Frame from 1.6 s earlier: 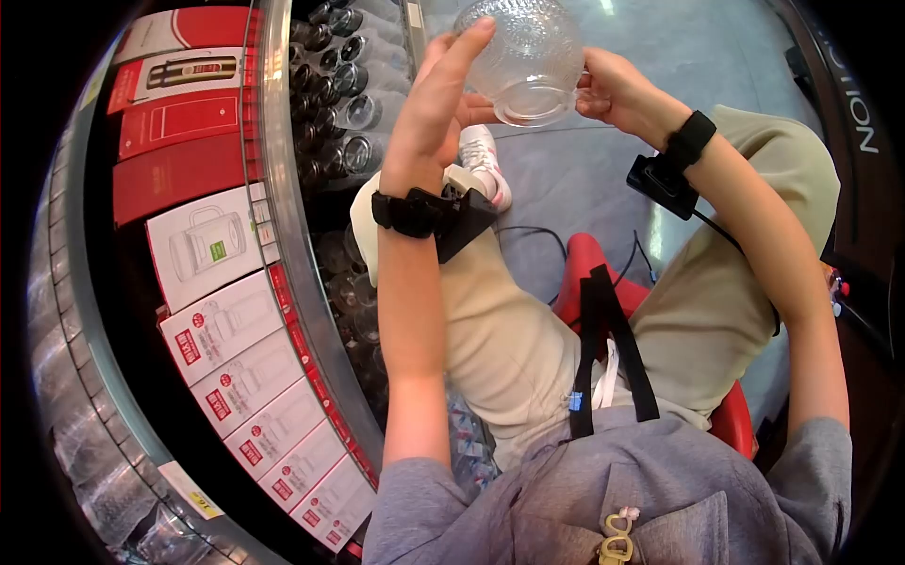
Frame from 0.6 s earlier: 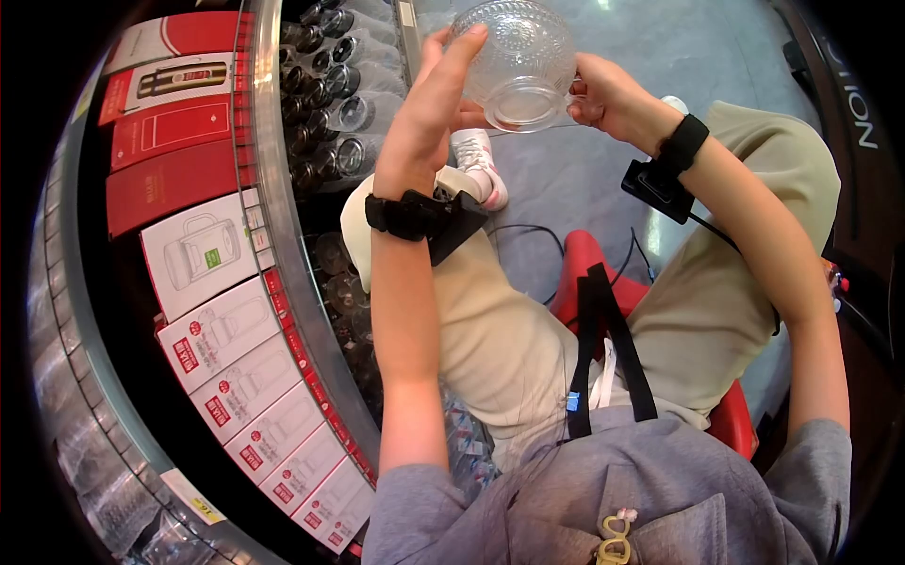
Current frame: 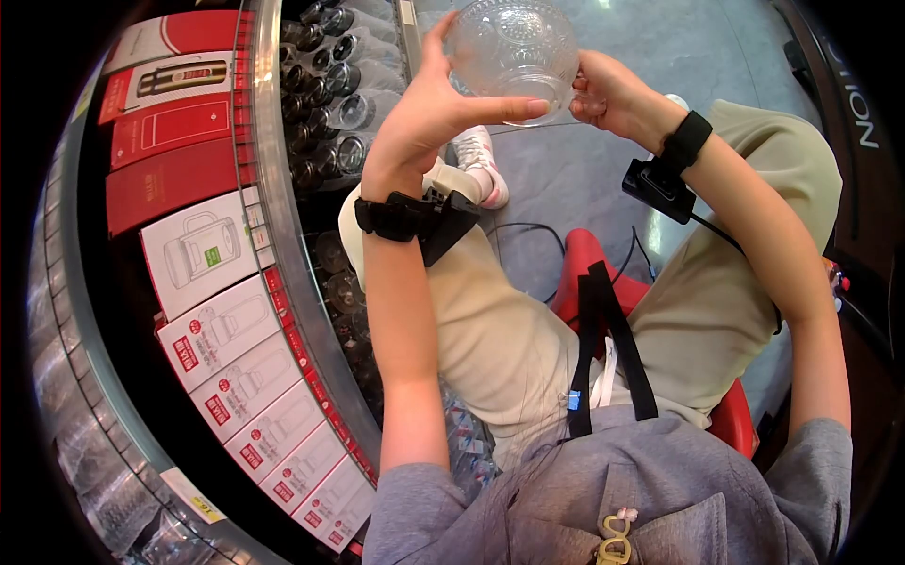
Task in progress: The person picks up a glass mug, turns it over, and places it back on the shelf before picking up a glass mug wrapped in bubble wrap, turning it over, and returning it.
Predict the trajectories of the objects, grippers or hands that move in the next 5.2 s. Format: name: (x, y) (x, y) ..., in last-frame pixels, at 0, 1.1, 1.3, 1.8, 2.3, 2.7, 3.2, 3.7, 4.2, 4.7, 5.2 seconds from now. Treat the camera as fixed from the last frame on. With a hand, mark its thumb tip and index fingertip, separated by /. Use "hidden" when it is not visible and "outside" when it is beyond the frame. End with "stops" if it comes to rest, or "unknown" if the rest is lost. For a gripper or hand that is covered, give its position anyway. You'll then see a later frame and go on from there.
left hand: (544, 84)/(472, 5) (541, 112)/(459, 33) (538, 116)/(460, 32) stops

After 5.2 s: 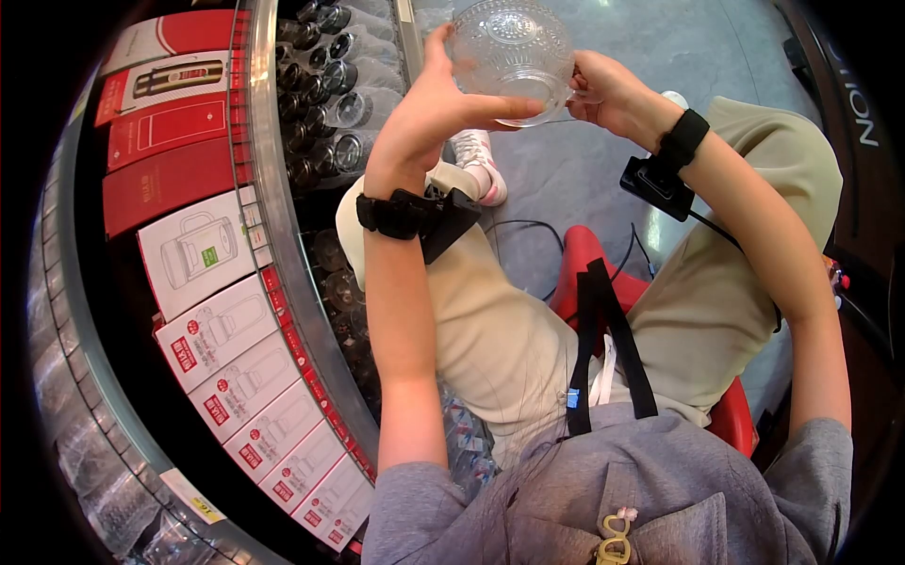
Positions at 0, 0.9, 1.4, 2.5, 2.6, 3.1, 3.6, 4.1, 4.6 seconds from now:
right hand: (561, 62)/(567, 75) (564, 54)/(579, 65) (566, 51)/(581, 61) (567, 51)/(579, 60) (567, 51)/(579, 60) (567, 48)/(580, 59) (564, 47)/(586, 59) stops

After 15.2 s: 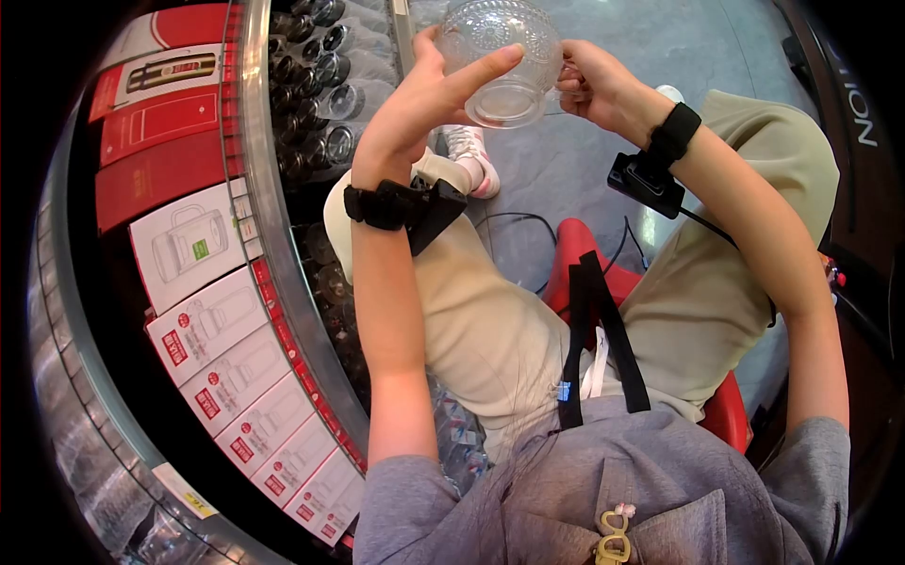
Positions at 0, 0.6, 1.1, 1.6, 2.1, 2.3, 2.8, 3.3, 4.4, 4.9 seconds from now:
clear embossed glass mug: (499, 58) (473, 63) (454, 80) (442, 91) (420, 94) (427, 101) (442, 99) (439, 113) (412, 129) (384, 115)
left hand: (523, 61)/(447, 37) (489, 46)/(422, 35) (476, 58)/(411, 45) (405, 38)/(410, 44) (360, 38)/(429, 30) (385, 46)/(435, 39) (406, 51)/(453, 45) (416, 59)/(437, 57) (422, 72)/(415, 50) (469, 23)/(468, 27)
right hand: (554, 50)/(570, 60) (536, 44)/(551, 55) (521, 54)/(538, 62) (509, 50)/(526, 62) (494, 24)/(484, 39) (504, 26)/(498, 36) (515, 21)/(511, 22) (507, 37)/(494, 48) (491, 91)/(477, 95) (438, 107)/(442, 103)

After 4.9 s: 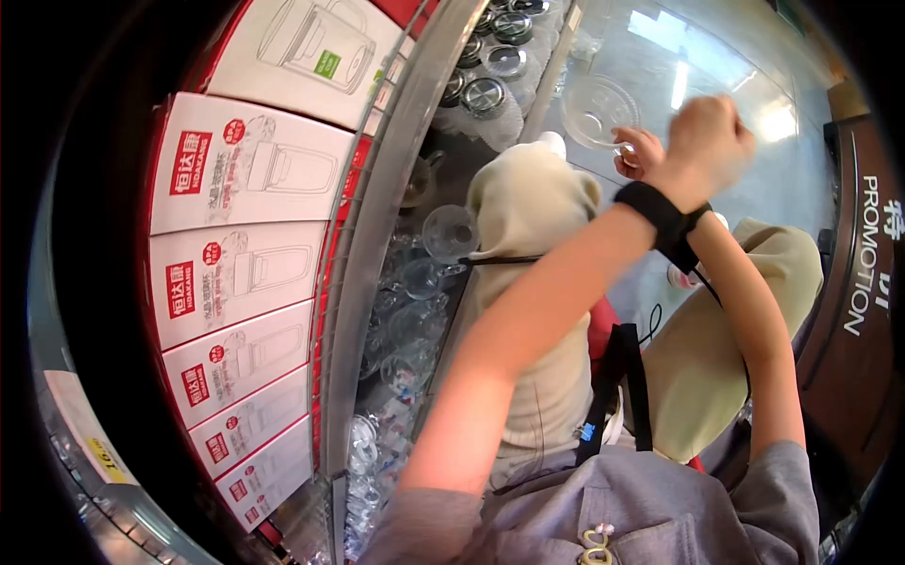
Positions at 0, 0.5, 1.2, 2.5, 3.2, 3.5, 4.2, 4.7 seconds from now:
clear embossed glass mug: (600, 112) (508, 137) (458, 161) (464, 173) stops
left hand: (742, 132)/(729, 127) (765, 168)/(758, 168) (722, 145)/(710, 142) (736, 174)/(728, 156) (756, 186)/(746, 167) (771, 190)/(763, 179) (751, 172)/(747, 171) (816, 305)/(812, 282)
right hand: (618, 137)/(615, 135) (541, 140)/(547, 148) (472, 160)/(492, 160) (475, 163)/(485, 166) (489, 169)/(491, 160) (519, 156)/(518, 151) (599, 190)/(591, 175) (625, 194)/(616, 183)

